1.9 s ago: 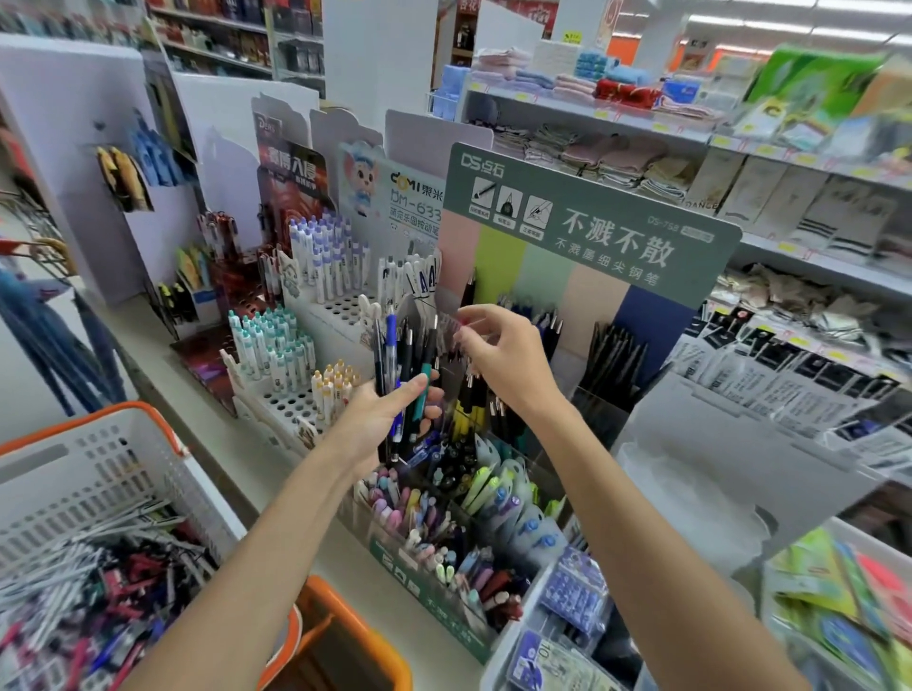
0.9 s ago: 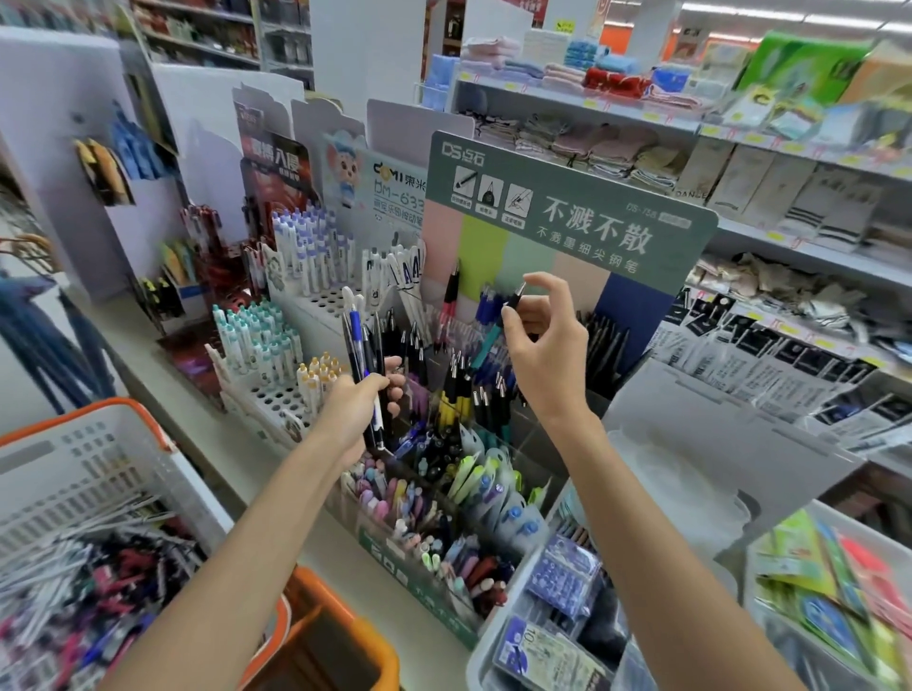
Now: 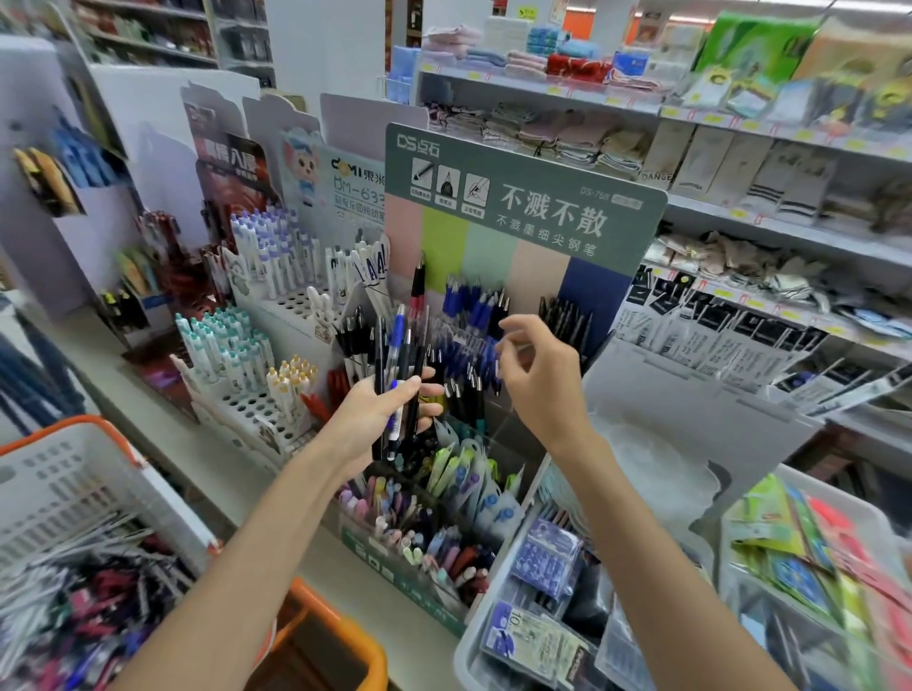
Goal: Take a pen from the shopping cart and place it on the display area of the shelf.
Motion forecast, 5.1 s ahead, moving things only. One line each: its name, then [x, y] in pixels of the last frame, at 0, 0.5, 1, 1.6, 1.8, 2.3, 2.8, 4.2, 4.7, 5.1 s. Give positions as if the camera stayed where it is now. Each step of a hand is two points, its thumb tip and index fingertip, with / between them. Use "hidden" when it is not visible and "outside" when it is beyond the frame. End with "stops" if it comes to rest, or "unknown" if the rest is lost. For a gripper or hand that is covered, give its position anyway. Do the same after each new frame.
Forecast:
bunch of dark and blue pens: [398, 378] [446, 359] [474, 350] [482, 362] [481, 370] [310, 356] [253, 389] [394, 343] hidden hidden
black pen: hidden [523, 340] [609, 329] hidden hidden hidden hidden hidden hidden hidden
black and white pen: hidden hidden hidden [498, 361] [497, 371] [406, 312] [357, 344] hidden hidden hidden
blue pen: [395, 363] [435, 351] [475, 340] [487, 341] [489, 346] [314, 340] [253, 369] [408, 332] [507, 266] [477, 297]
slim black pen: hidden hidden hidden hidden hidden [302, 356] [247, 429] [383, 344] [380, 324] [385, 353]
left hand: [417, 379]/[433, 374] [473, 355]/[491, 349] [486, 371]/[511, 357] [503, 372]/[524, 369] [505, 375]/[523, 368] [333, 361]/[358, 365] [263, 385]/[279, 389] [404, 353]/[426, 346] [396, 323]/[420, 333] [387, 343]/[407, 348]
right hand: [506, 345]/[501, 325] [546, 300]/[572, 271] [619, 308]/[650, 282] [618, 323]/[618, 305] [538, 327]/[541, 304] [430, 280]/[438, 268] [356, 304]/[361, 300] [423, 303]/[423, 288] [543, 234]/[552, 221] [492, 273]/[498, 259]

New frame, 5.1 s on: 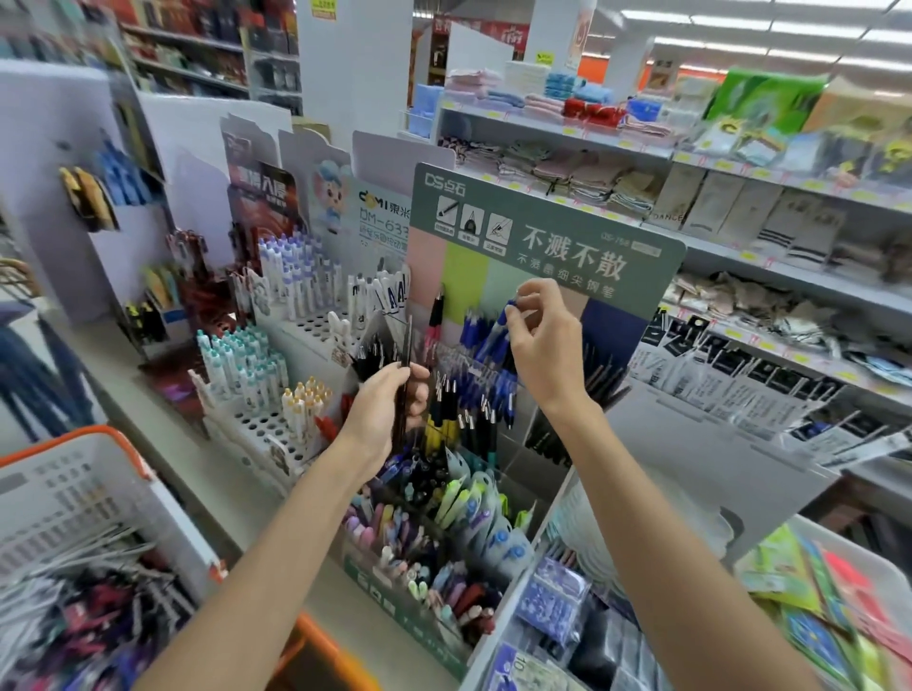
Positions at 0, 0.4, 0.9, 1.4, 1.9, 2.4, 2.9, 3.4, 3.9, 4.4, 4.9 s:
blue pen: [496, 332] [482, 350] hidden hidden hidden hidden hidden hidden hidden hidden hidden
slim black pen: [403, 382] [412, 383] [458, 371] [619, 333] [582, 384] hidden hidden hidden hidden hidden hidden
bunch of white and pink pens: hidden hidden hidden hidden hidden hidden hidden hidden [3, 637] [17, 631] [17, 681]
left hand: [405, 372]/[425, 378] [418, 373]/[438, 364] [469, 367]/[484, 355] [439, 346]/[446, 332] [425, 386]/[436, 371] [328, 434]/[345, 422] outside outside [23, 660]/outside [37, 660]/outside outside
right hand: [511, 309]/[518, 296] [489, 324]/[486, 321] [501, 304]/[503, 277] [663, 284]/[677, 277] [595, 358]/[600, 358] [474, 370]/[470, 353] [172, 643]/[165, 648] [194, 678]/[172, 681] [182, 681]/[163, 676] outside outside

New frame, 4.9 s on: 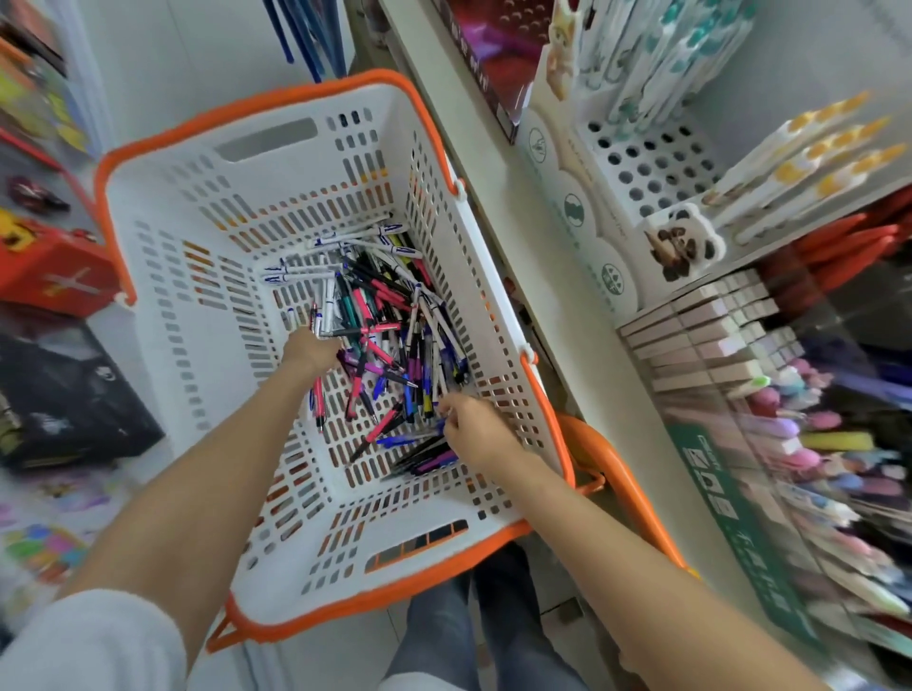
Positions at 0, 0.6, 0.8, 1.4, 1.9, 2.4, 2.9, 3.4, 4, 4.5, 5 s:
bunch of white and pink pens: [325, 335] [286, 348] [318, 337] [339, 403] [358, 425] [371, 426] [367, 439] [263, 432] [246, 426] [341, 446] [357, 428]
left hand: [331, 348]/[318, 353] [325, 329]/[325, 341] [354, 330]/[352, 322] [408, 420]/[394, 394] [406, 448]/[421, 415] [413, 502]/[435, 468] [410, 485]/[432, 473] [322, 402]/[326, 370] [304, 395]/[324, 368] [390, 502]/[399, 447] [401, 492]/[347, 405]
right hand: [452, 429]/[439, 420] [438, 362]/[404, 378] [445, 355]/[380, 367] [329, 335]/[333, 352] [364, 372]/[423, 378] [380, 307]/[372, 250] [387, 305]/[362, 250] [384, 308]/[381, 314] [330, 385]/[334, 390] [306, 381]/[328, 331] [338, 330]/[333, 277]

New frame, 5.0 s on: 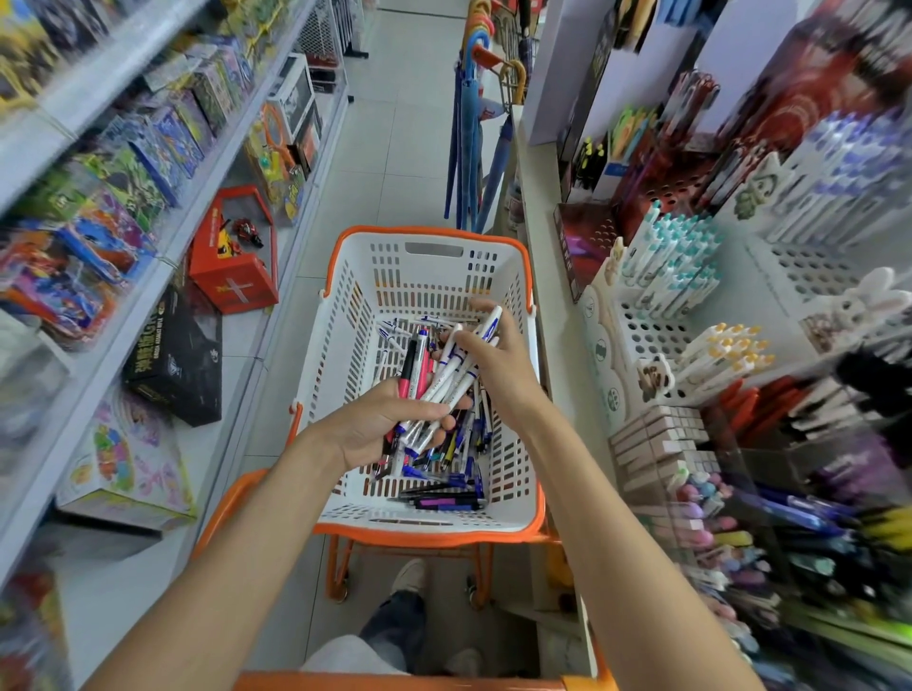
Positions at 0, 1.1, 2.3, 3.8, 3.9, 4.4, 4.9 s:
bunch of white and pink pens: [439, 385] [433, 386] [423, 378] [437, 336] [458, 334] [661, 407] outside
white pen: hidden hidden hidden hidden hidden [688, 424] outside
pink and black pen: hidden [445, 347] [488, 283] [444, 322] [467, 319] [669, 401] outside
left hand: [451, 418]/[429, 384] [449, 403]/[458, 410] [429, 395]/[444, 384] [461, 346]/[458, 335] [476, 350]/[476, 347] [674, 432]/[674, 427] outside
right hand: [454, 332]/[461, 310] [462, 310]/[459, 318] [529, 265]/[526, 263] [493, 351]/[444, 352] [515, 355]/[459, 352] [741, 408]/[774, 365] outside

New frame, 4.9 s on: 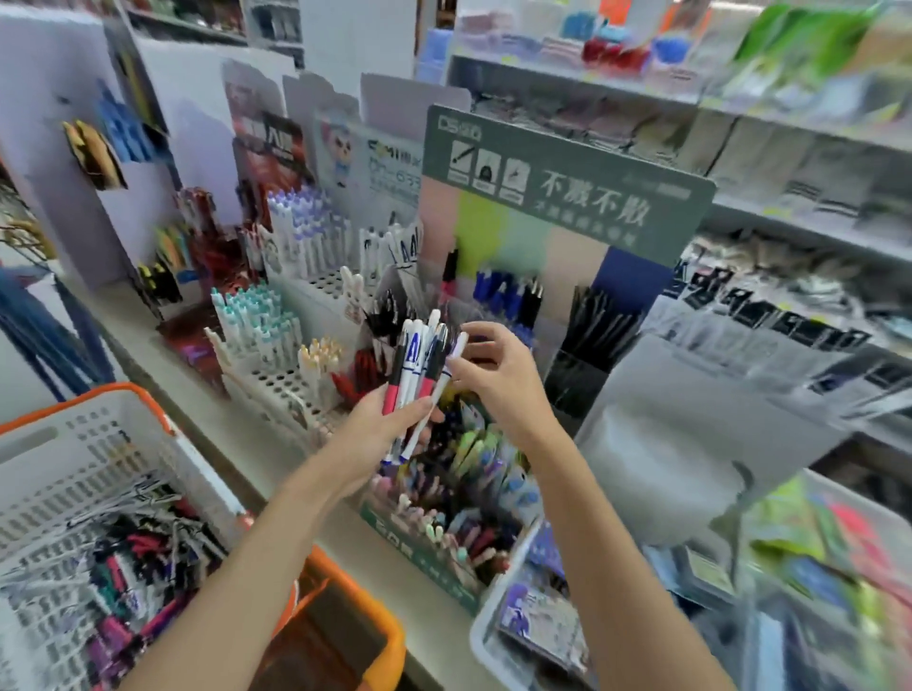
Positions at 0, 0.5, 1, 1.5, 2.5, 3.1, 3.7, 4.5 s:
bunch of white and pink pens: [416, 382] [359, 317] [356, 288] [362, 264] [362, 288] [362, 292] [390, 283] [336, 283]
white pen: [442, 382] [461, 210] [424, 257] hidden hidden hidden hidden hidden
pink and black pen: [430, 376] [376, 313] [372, 280] [384, 255] [445, 241] [448, 281] stops
white pen with blue clip: hidden hidden hidden hidden hidden [383, 280] [408, 270] [432, 237]
left hand: [430, 400]/[435, 397] [381, 327]/[391, 334] [378, 295]/[383, 295] [386, 275]/[396, 281] [385, 297]/[389, 296] [387, 305]/[392, 300] [413, 293]/[421, 289] [361, 283]/[373, 284]
right hand: [449, 359]/[458, 333] [478, 198]/[492, 164] [427, 242]/[430, 234] [403, 205]/[405, 205] [464, 195]/[466, 187] [452, 242]/[458, 248] [420, 229]/[422, 224] [436, 203]/[442, 193]

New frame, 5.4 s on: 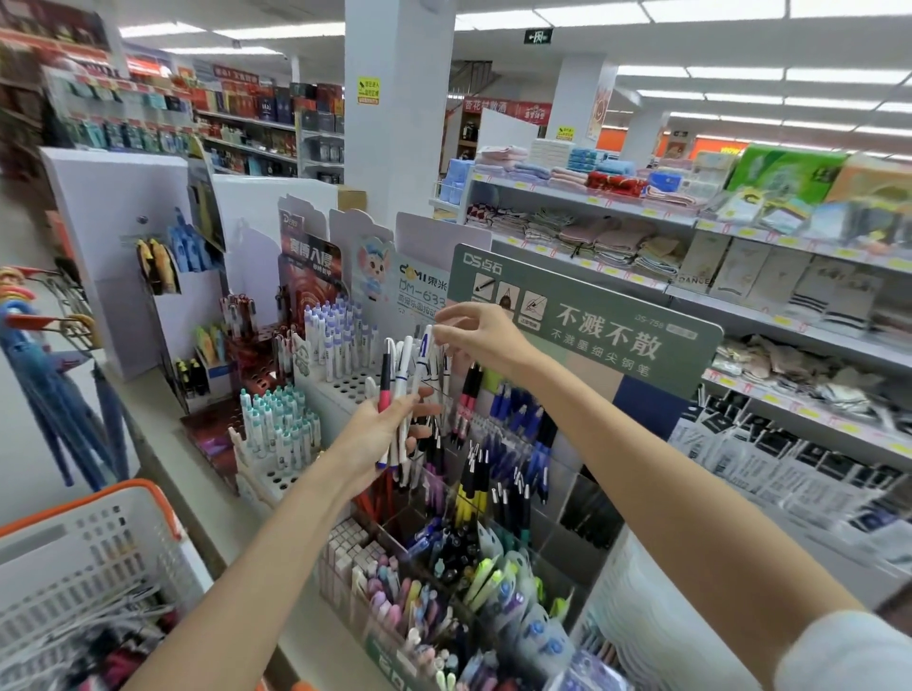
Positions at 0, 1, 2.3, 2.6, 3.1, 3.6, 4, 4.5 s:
bunch of white and pink pens: [399, 399] [378, 405] [374, 412] [367, 415] [387, 405] [403, 404] [368, 403] [367, 412]
white pen with blue clip: [420, 368] [450, 373] hidden hidden hidden hidden hidden hidden
white pen with blue clip: hidden hidden [454, 360] [449, 378] hidden hidden hidden hidden
white pen with blue clip: hidden hidden hidden hidden [401, 387] [420, 382] [467, 343] [454, 376]
left hand: [419, 395]/[433, 395] [392, 395]/[410, 393] [390, 408]/[413, 399] [387, 420]/[403, 407] [409, 408]/[421, 395] [434, 409]/[444, 408] [393, 401]/[409, 391] [388, 414]/[406, 405]
right hand: [435, 334]/[436, 324] [458, 346]/[458, 347] [461, 323]/[466, 315] [452, 352]/[457, 355] [475, 318]/[465, 311] [430, 373]/[435, 348] [477, 316]/[485, 297] [459, 347]/[466, 338]

